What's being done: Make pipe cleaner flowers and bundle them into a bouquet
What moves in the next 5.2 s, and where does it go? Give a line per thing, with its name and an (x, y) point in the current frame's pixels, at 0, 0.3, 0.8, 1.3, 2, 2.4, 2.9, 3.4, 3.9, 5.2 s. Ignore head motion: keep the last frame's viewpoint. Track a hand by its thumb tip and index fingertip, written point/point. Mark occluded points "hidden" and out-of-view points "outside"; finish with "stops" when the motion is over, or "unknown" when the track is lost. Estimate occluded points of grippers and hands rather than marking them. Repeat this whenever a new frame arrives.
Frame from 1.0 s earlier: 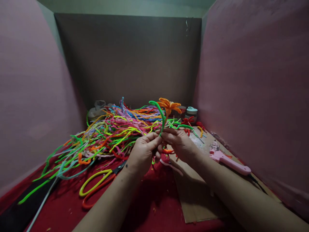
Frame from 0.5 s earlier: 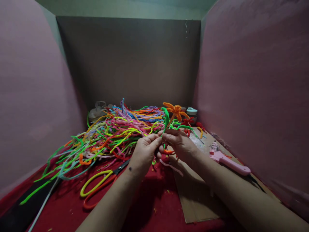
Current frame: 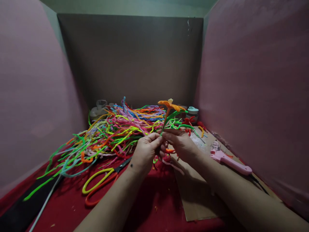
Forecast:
orange pipe cleaner flower with green leaf: (168, 115) (168, 115) (169, 116) (167, 114) (171, 115) (174, 117) (178, 118) (169, 114) stops

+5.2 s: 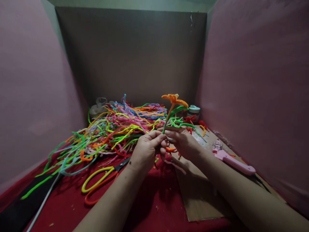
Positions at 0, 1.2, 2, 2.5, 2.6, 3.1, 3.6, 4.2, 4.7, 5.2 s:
orange pipe cleaner flower with green leaf: (171, 111) (171, 111) (175, 112) (183, 115) (184, 116) (184, 116) (177, 111) stops
left hand: (168, 135)/(166, 139) (167, 137)/(169, 138) (166, 136)/(165, 147) (163, 138)/(165, 138) (163, 138)/(167, 138) (161, 137)/(163, 141) (168, 137)/(169, 146) (169, 137)/(171, 144) (167, 135)/(165, 143) (164, 135)/(167, 140)

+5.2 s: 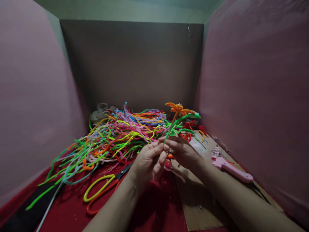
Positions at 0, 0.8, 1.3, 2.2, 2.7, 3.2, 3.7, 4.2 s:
orange pipe cleaner flower with green leaf: (175, 119) (171, 118) (167, 119) (174, 144) stops
scissors with yellow and red handles: (107, 187) (107, 187) (107, 187) (107, 187) (112, 184) (117, 190) (153, 203) (161, 193)
left hand: (164, 144)/(167, 150) (167, 148)/(163, 152) (164, 144)/(163, 146) (166, 156)/(166, 165) (106, 191)/(109, 187) (120, 193)/(119, 183) (166, 205)/(158, 204) (168, 197)/(165, 193)

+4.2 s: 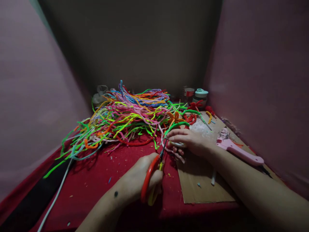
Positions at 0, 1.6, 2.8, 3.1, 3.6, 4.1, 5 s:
scissors with yellow and red handles: (154, 173) (126, 171) (122, 154) stops
tape roll with white perforated core: (178, 144) (179, 142) (181, 142) (184, 147) (184, 149) (184, 150) (181, 150)
left hand: (164, 176)/(161, 172) (138, 167)/(138, 163) (170, 142)/(175, 142) (173, 146)/(176, 148) (173, 146)/(175, 152) (172, 150)/(175, 154) (172, 151)/(176, 148)
right hand: (169, 141)/(167, 141) (174, 140)/(165, 143) (176, 135)/(161, 132) (176, 136)/(165, 144) (177, 138)/(173, 147) (177, 140)/(172, 151) (174, 139)/(172, 154)

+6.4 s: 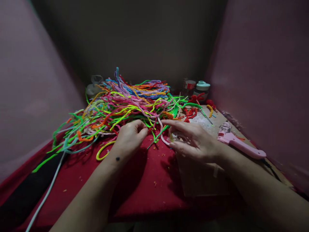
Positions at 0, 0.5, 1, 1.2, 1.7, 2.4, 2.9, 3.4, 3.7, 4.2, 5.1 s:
orange pipe cleaner flower with green leaf: (168, 119) (168, 119) (180, 112) (184, 108) (186, 95) (153, 115) (151, 147) (160, 120) (159, 117) (155, 140) (153, 128)
tape roll with white perforated core: (180, 139) (187, 148) (190, 153) stops
left hand: (151, 131)/(149, 135) (151, 145)/(150, 147) (158, 142)/(156, 147) (163, 145)/(161, 148) (159, 137)/(162, 130) (145, 121)/(149, 128) (147, 125)/(147, 135) (128, 113)/(126, 123) (134, 116)/(136, 123) (151, 134)/(145, 140) (128, 112)/(136, 119)
right hand: (171, 145)/(161, 124) (184, 154)/(184, 147) (171, 134)/(168, 138) (170, 129)/(169, 132) (164, 116)/(169, 126) (155, 137)/(151, 140) (152, 148)/(148, 153) (153, 146)/(155, 148) (154, 142)/(154, 143) (157, 143)/(153, 149) (159, 136)/(157, 140)

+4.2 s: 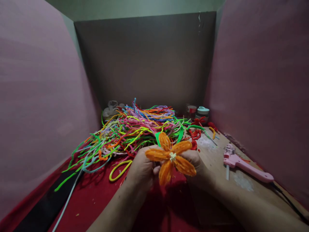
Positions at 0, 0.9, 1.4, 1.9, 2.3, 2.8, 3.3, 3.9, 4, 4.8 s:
orange pipe cleaner flower with green leaf: (172, 157) (169, 147) (169, 142) (169, 137) (173, 134) (191, 123) (200, 117) stops
left hand: (167, 153)/(162, 158) (150, 134)/(155, 140) (159, 142)/(161, 143) (176, 151)/(173, 151) (173, 150)/(170, 149) (172, 149)/(172, 152) (174, 152)/(174, 155) (159, 139)/(159, 146) (157, 138)/(157, 146) (177, 149)/(178, 152)
right hand: (172, 161)/(168, 167) (172, 155)/(171, 159) (175, 154)/(175, 159) (171, 153)/(171, 158) (169, 155)/(170, 158) unknown

